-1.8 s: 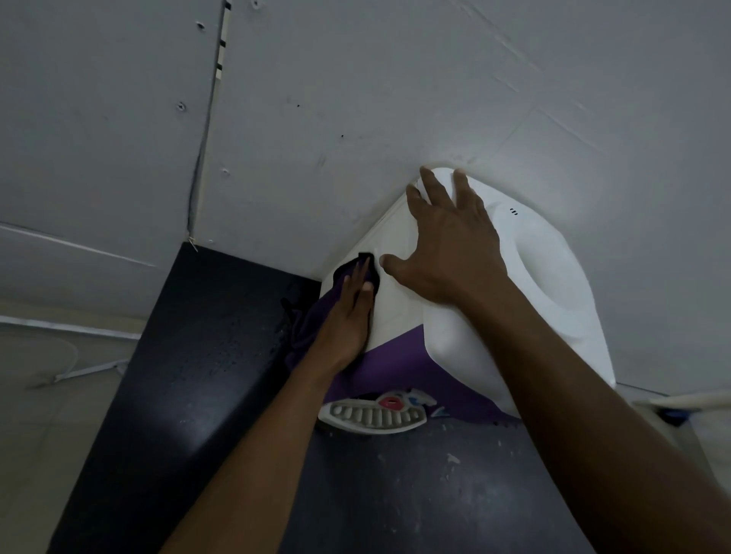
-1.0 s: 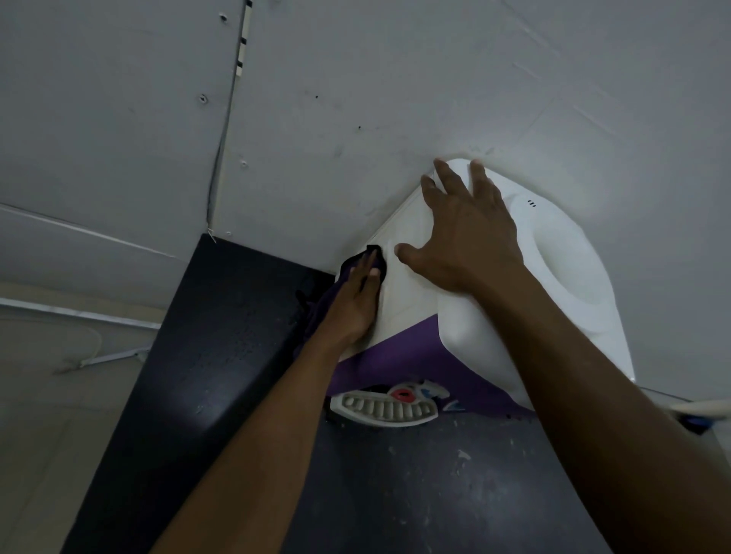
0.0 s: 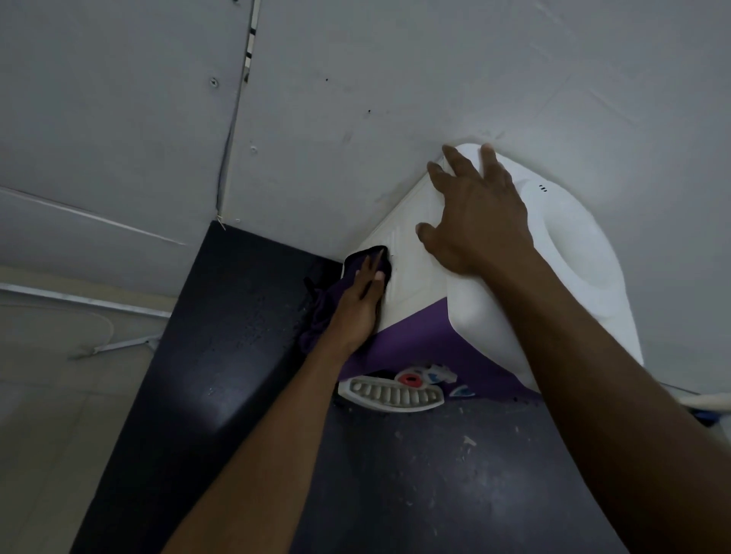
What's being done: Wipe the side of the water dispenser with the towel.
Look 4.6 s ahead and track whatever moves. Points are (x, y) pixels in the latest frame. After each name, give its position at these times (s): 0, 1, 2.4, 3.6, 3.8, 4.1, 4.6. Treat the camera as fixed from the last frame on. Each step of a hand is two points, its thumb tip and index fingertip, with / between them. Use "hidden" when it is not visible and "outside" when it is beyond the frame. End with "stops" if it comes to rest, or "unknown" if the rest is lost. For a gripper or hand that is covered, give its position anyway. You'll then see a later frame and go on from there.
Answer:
purple and dark grey towel: (340, 295) (360, 281) (357, 279) (321, 324) (320, 321) (322, 298) (318, 302)
left hand: (383, 271)/(377, 250) (386, 258)/(388, 250) (394, 271)/(389, 244) (356, 316)/(350, 300) (352, 306)/(346, 294) (353, 280)/(347, 273) (350, 284)/(344, 275)
right hand: (419, 221)/(435, 157) (415, 223)/(435, 155) (412, 223)/(432, 156) (406, 223)/(428, 160) (399, 223)/(421, 158) (406, 225)/(427, 161) (405, 224)/(425, 159)

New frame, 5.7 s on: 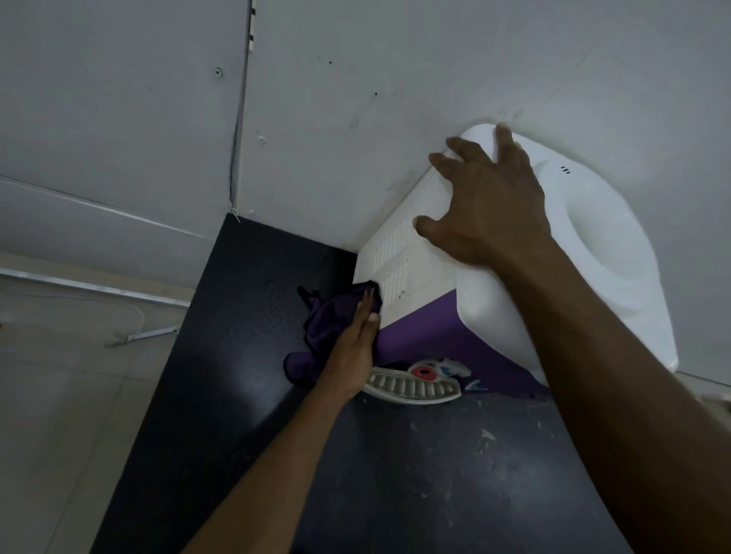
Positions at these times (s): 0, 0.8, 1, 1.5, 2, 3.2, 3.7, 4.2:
purple and dark grey towel: (329, 327) (330, 329) (335, 326) (345, 321) (343, 325) (330, 315) (331, 313) (379, 285)
left hand: (375, 311)/(370, 290) (378, 315)/(376, 293) (387, 305)/(387, 282) (402, 299)/(402, 273) (399, 300)/(396, 275) (367, 283)/(364, 276) (375, 280)/(374, 273) (429, 264)/(436, 240)
right hand: (415, 214)/(437, 145) (415, 212)/(439, 145) (415, 213)/(439, 146) (418, 214)/(440, 146) (415, 212)/(439, 145) (410, 209)/(437, 143) (409, 211)/(436, 144) (441, 191)/(437, 145)

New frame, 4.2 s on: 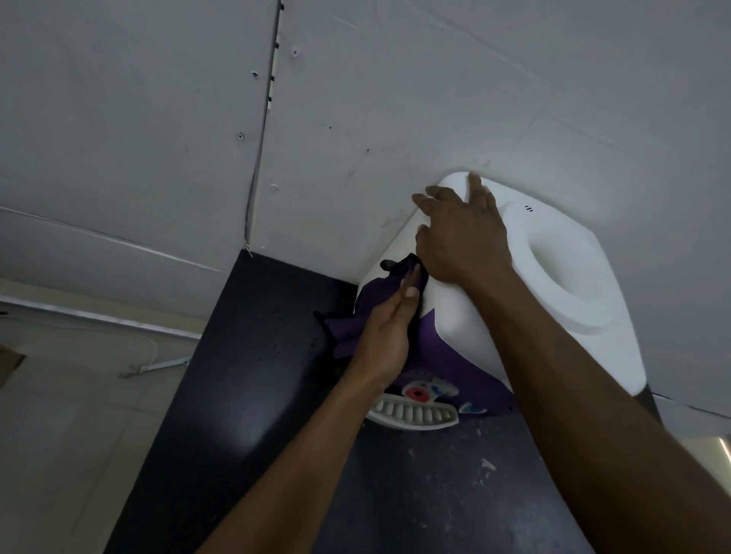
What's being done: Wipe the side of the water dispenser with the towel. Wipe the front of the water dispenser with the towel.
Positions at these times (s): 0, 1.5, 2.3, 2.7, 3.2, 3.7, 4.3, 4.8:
purple and dark grey towel: (371, 308) (446, 304) (455, 387) (464, 401) (535, 483) (495, 495) (539, 452) (505, 413)
white slotted drip tray: (409, 414) (409, 414) (409, 414) (409, 414) (409, 414) (409, 414) (407, 429) (414, 428)
left hand: (414, 289)/(421, 269) (447, 327)/(446, 290) (504, 392)/(511, 346) (506, 394)/(559, 373) (593, 425)/(621, 404) (517, 488)/(516, 435) (400, 464)/(378, 392) (396, 437)/(380, 380)
right hand: (423, 227)/(420, 190) (528, 274)/(534, 240) (561, 262)/(556, 230) (652, 278)/(622, 271) (537, 460)/(614, 437) (518, 481)/(529, 465) (540, 445)/(594, 429) (506, 388)/(546, 370)

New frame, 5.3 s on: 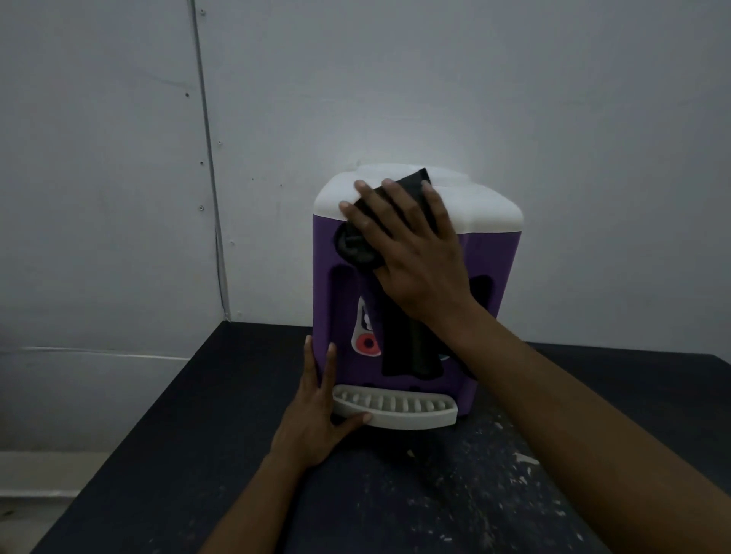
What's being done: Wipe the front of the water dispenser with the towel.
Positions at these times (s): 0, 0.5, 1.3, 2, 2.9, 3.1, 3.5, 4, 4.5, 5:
purple and dark grey towel: (394, 263) (405, 268) (347, 247) (411, 268) (444, 297) (449, 301) (466, 297) (458, 307) (460, 265) (450, 268)
left hand: (373, 417)/(328, 343) (350, 359)/(299, 308) (339, 285)/(314, 259) (336, 289)/(310, 262) (338, 288)/(308, 256) (357, 244)/(320, 201) (403, 206)/(405, 189) (404, 212)/(404, 189) (389, 205)/(398, 189) (378, 203)/(388, 190)
right hand: (372, 242)/(358, 195) (374, 246)/(396, 182) (318, 246)/(303, 204) (378, 254)/(386, 210) (441, 272)/(463, 224) (444, 274)/(469, 228) (489, 239)/(523, 209) (466, 273)/(496, 238) (445, 230)/(461, 190) (423, 248)/(430, 204)

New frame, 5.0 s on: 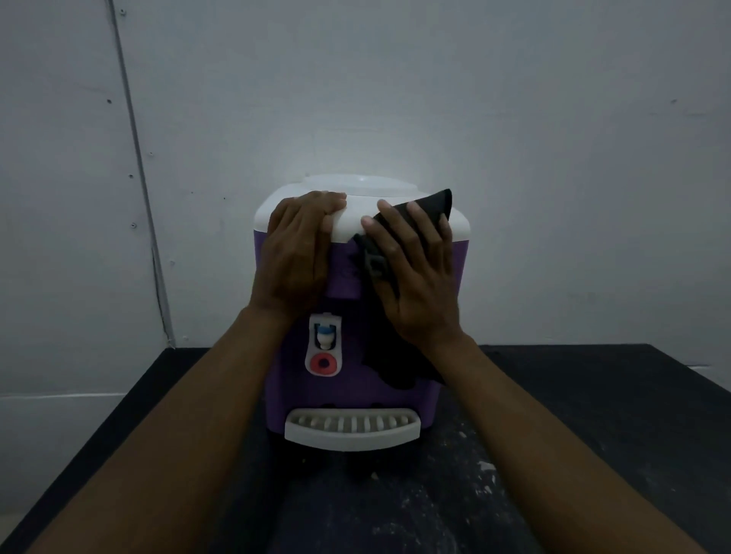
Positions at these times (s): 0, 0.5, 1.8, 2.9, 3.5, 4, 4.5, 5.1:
purple and dark grey towel: (402, 280) (393, 279) (422, 342) (429, 351) (427, 371) (412, 417) (432, 370) (424, 293)
left hand: (323, 216)/(334, 202) (321, 222)/(331, 201) (392, 216)/(374, 203) (387, 220)/(374, 205) (390, 219)/(376, 204) (387, 221)/(374, 205) (385, 219)/(377, 206) (368, 221)/(375, 202)
right hand: (373, 261)/(377, 216) (359, 277)/(353, 237) (447, 291)/(458, 275) (428, 308)/(426, 311) (419, 347)/(419, 349) (415, 388)/(417, 415) (428, 323)/(428, 350) (398, 298)/(423, 243)

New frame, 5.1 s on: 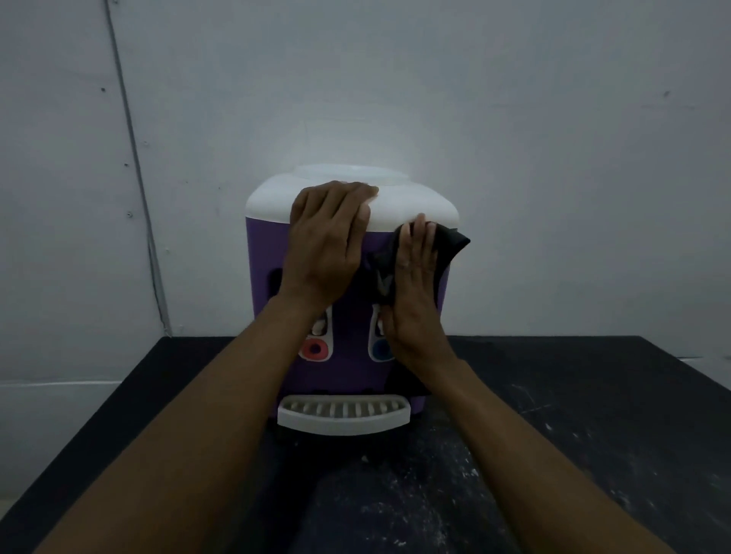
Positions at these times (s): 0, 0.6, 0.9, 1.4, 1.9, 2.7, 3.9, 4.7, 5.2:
purple and dark grey towel: (413, 280) (403, 288) (386, 279) (354, 281) (288, 291) (253, 292) (233, 265) (267, 304) (264, 295)
left hand: (358, 208)/(365, 190) (320, 217)/(317, 184) (300, 221)/(300, 184) (283, 214)/(287, 181) (238, 258)/(225, 227) (228, 269)/(266, 262) (248, 257)/(234, 231) (292, 304)/(253, 289) (288, 291)/(253, 283)
right hand: (388, 286)/(413, 231) (371, 261)/(418, 215) (340, 255)/(362, 202) (314, 258)/(312, 204) (266, 231)/(256, 220) (268, 260)/(261, 273) (314, 206)/(316, 185) (316, 208)/(319, 186) (286, 229)/(318, 190)

